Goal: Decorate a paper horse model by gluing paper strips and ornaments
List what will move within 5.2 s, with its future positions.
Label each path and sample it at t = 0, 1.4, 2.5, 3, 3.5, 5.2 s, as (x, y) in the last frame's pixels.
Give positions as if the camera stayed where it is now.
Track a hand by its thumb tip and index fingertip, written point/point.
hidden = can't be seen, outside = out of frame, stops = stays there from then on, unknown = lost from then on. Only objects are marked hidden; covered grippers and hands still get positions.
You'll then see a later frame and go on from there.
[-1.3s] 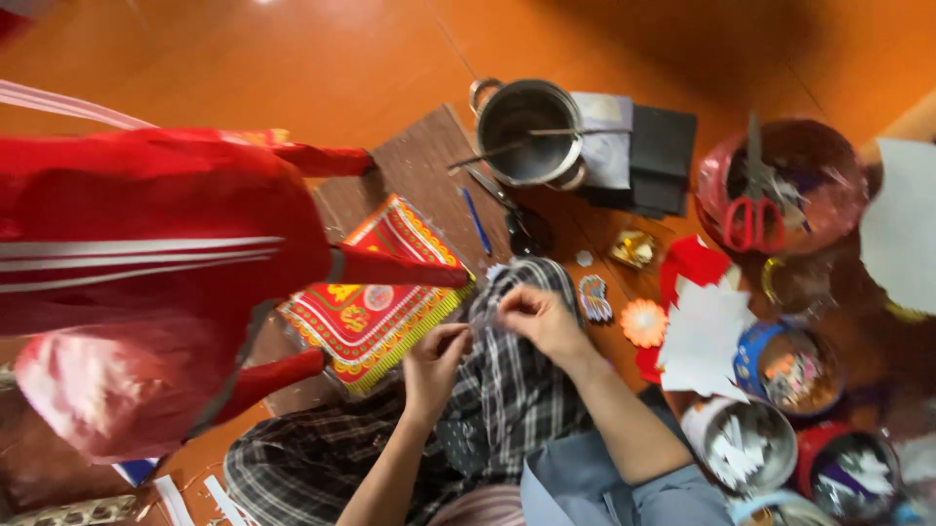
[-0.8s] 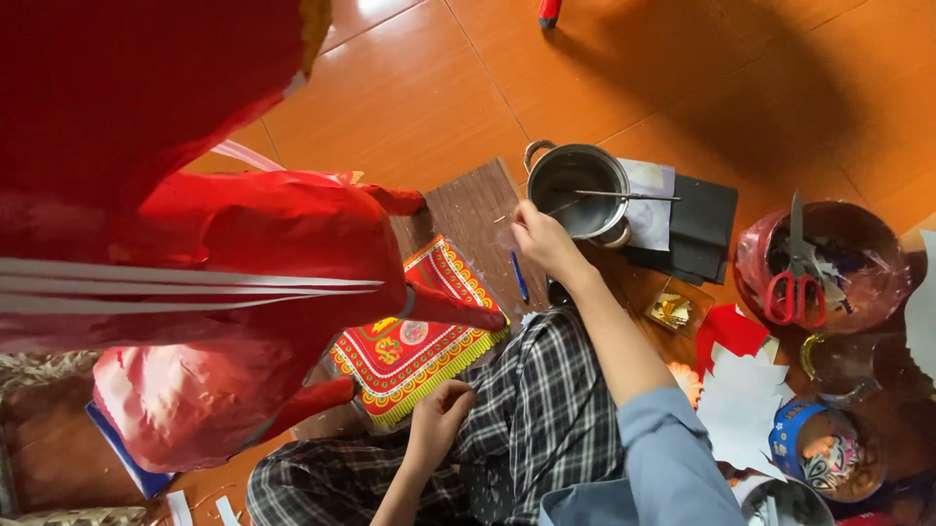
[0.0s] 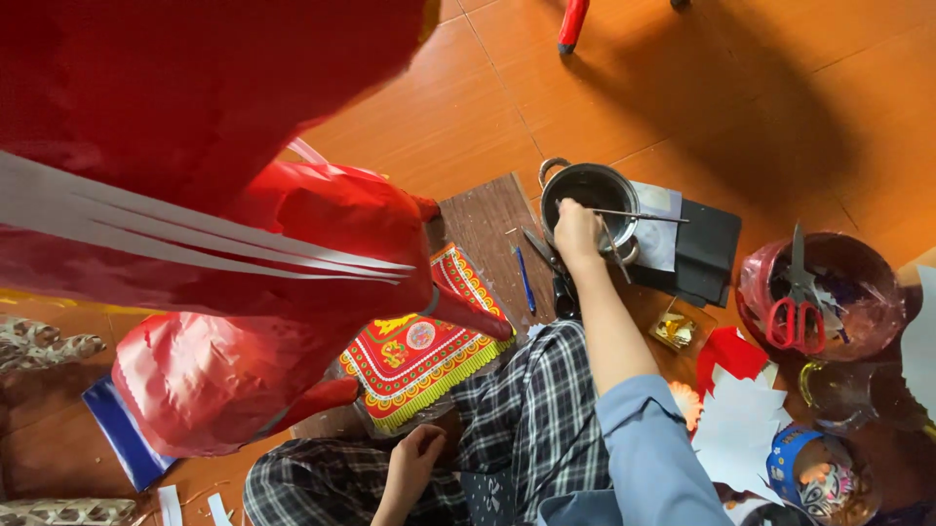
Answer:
red paper horse model: (271, 285) (271, 285) (308, 216) (325, 206) (376, 210) (376, 210)
colorful dragon-head paper ornament: hidden (343, 438) outside outside outside outside
thin glue applicator stick: (613, 248) (587, 484) hidden hidden hidden hidden
fringed paper strip with white back: (170, 506) (170, 506) (170, 506) (170, 506) (170, 506) outside
left hand: (443, 439)/(444, 437) (340, 454)/(331, 468) unknown
right hand: (568, 216)/(563, 218) (415, 490)/(413, 447) unknown

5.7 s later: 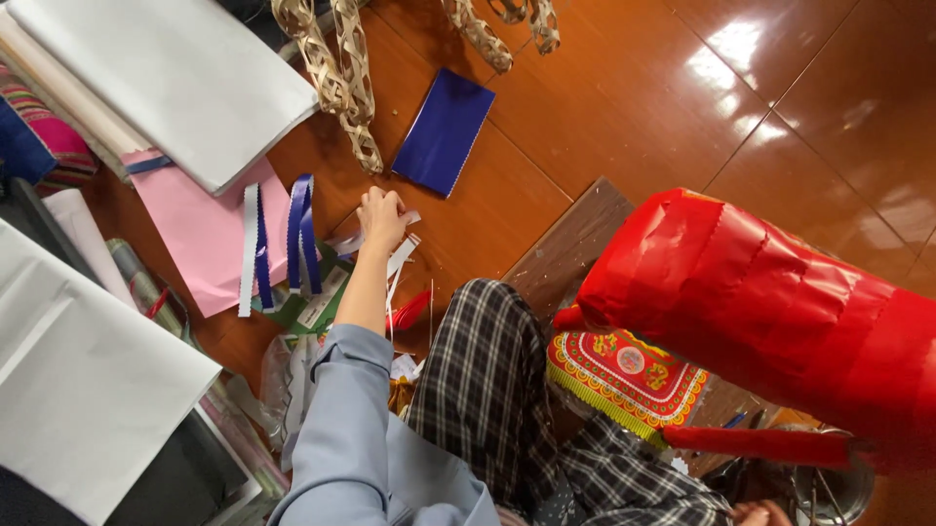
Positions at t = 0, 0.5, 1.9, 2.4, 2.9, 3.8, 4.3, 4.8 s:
thin glue applicator stick: hidden hidden outside (836, 524) (799, 497) outside outside outside
fringed paper strip with white back: (377, 234) (383, 214) hidden hidden (497, 278) (715, 489) (710, 463) (705, 464)
left hand: (409, 219)/(398, 213) (382, 210)/(382, 206) unknown

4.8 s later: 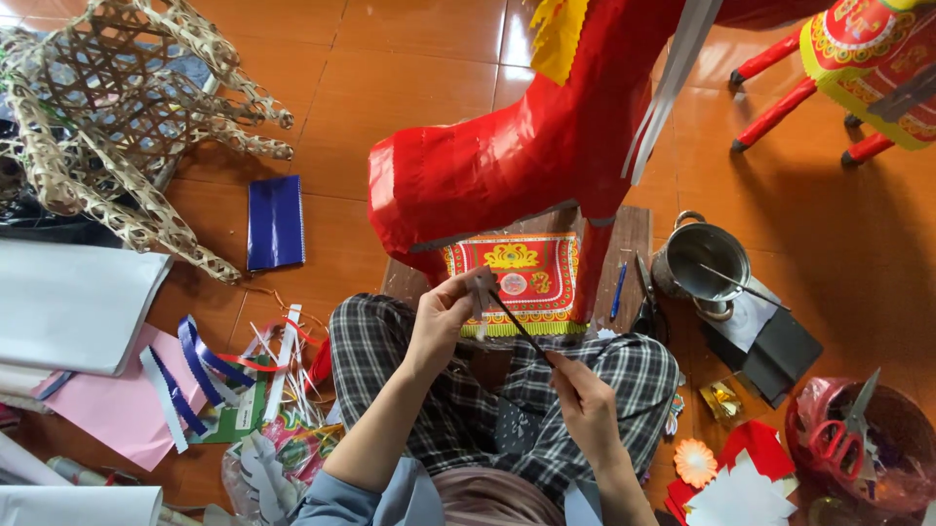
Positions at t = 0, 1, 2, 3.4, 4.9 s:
red paper horse model: (541, 146) (541, 146) (589, 176) (609, 156) (537, 119)
thin glue applicator stick: (524, 329) (718, 268) stops
fringed paper strip with white back: (480, 295) (377, 304) (459, 192) hidden hidden
left hand: (476, 296)/(488, 270) (348, 296)/(344, 280) (460, 214)/(461, 201) (443, 296)/(449, 273) (312, 306)/(302, 298)
right hand: (554, 377)/(549, 354) (502, 320)/(501, 302) (480, 332)/(484, 330) (467, 299)/(470, 287) (590, 312)/(597, 292)

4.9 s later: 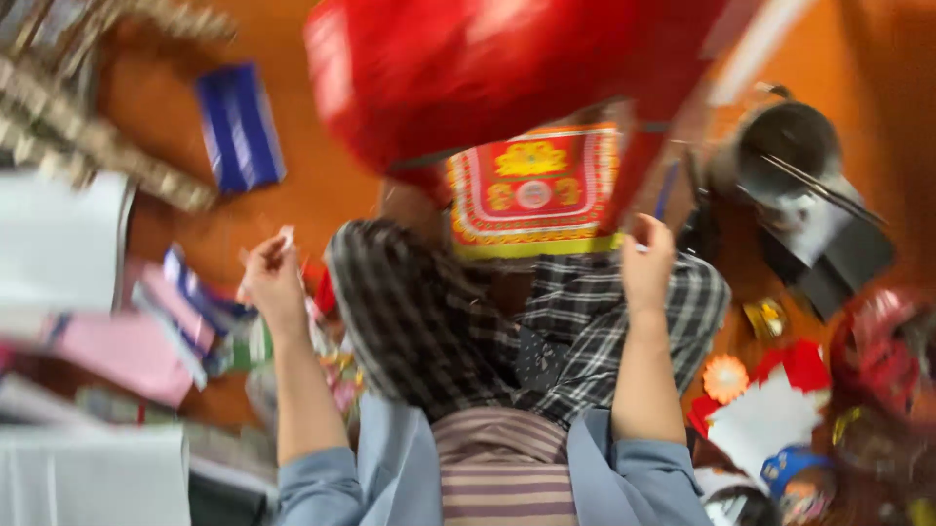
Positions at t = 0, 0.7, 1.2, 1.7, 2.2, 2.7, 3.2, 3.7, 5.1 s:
red and yellow patterned saddle paper: (532, 190) (532, 190) (532, 190) (532, 190) (532, 190) (532, 190) (532, 190) (532, 190) (499, 203)
grey paper cutout: hidden (268, 392) (269, 389) (411, 322) (534, 224) (549, 216) (544, 210) (531, 180) hidden
left hand: (296, 247)/(283, 238) (296, 384)/(296, 399) (284, 394)/(283, 400) (414, 291)/(423, 272) (526, 195)/(527, 191) (541, 179)/(549, 176) (528, 180)/(542, 173) (513, 167)/(513, 157) (431, 210)/(443, 223)
right hand: (627, 237)/(639, 213) (613, 223)/(606, 236) (605, 228)/(601, 237) (533, 262)/(523, 259) (537, 246)/(545, 224) (549, 212)/(559, 201) (544, 236)/(541, 210) (526, 244)/(531, 243) (494, 226)/(499, 228)

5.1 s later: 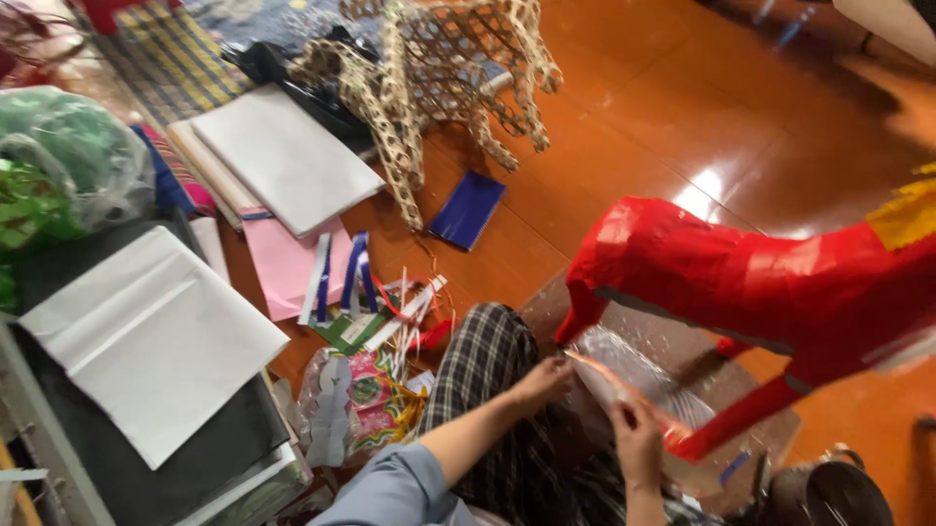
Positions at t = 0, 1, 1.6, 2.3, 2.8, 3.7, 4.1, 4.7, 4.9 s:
red paper horse model: (768, 285) (768, 285) (768, 285) (768, 285) (788, 292) (786, 293) (779, 279) (752, 279) (752, 279)
red and yellow patterned saddle paper: (622, 394) (621, 386) (683, 353) (687, 344) (705, 351) (693, 347) (685, 339) stops
grey paper cutout: hidden (619, 389) (683, 359) (688, 344) stops
left hand: (578, 360)/(577, 375) (580, 287)/(572, 282) (607, 266)/(599, 265) (620, 261)/(603, 250) (722, 310)/(728, 236) (759, 317)/(767, 251) (756, 301)/(761, 245) (688, 444)/(706, 438) (669, 473)/(676, 466)
right hand: (615, 406)/(617, 411) (734, 427)/(739, 414) (841, 376)/(834, 400) (834, 370)/(829, 390) (845, 367)/(845, 386) (835, 349)/outside (869, 416)/outside outside outside

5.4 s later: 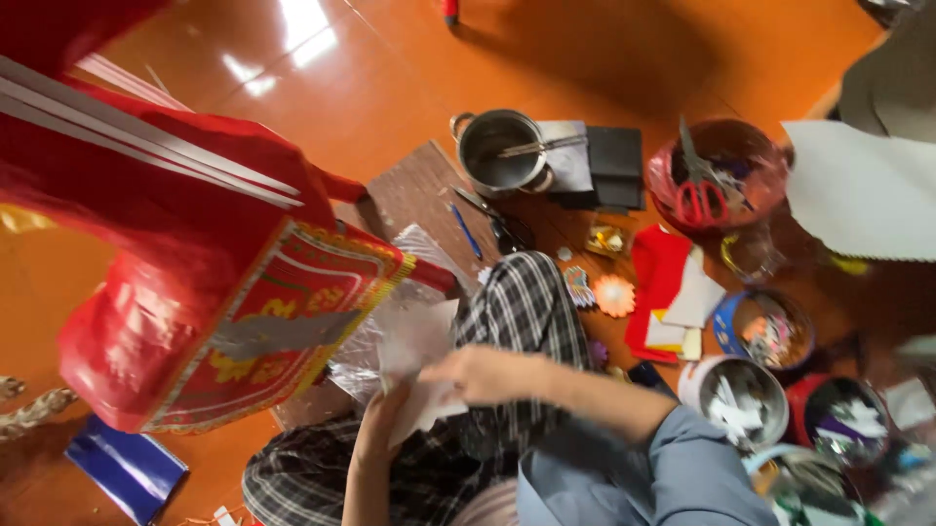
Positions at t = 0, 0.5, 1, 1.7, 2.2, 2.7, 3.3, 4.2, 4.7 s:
thin glue applicator stick: (541, 146) (525, 152) (503, 195) (507, 228) (394, 343) (390, 358) (420, 409) (400, 330) (425, 352)
white jagged-edged paper cutout: (420, 358) (404, 356) (401, 357) (389, 348) (385, 351) stops
left hand: (408, 382)/(419, 377) (389, 376)/(404, 378) (396, 382)/(399, 370) (398, 354)/(392, 337) (399, 355)/(392, 341) (399, 362)/(394, 348) (370, 360)/(380, 359) (384, 362)/(385, 366) (380, 362)/(382, 366)
right hand: (439, 406)/(414, 378) (549, 147)/(547, 146) (530, 219)/(525, 213) (526, 259)/(510, 249) (425, 365)/(407, 346) (409, 378)/(395, 361) (447, 440)/(441, 415) (432, 349)/(418, 335) (435, 338)/(427, 321)

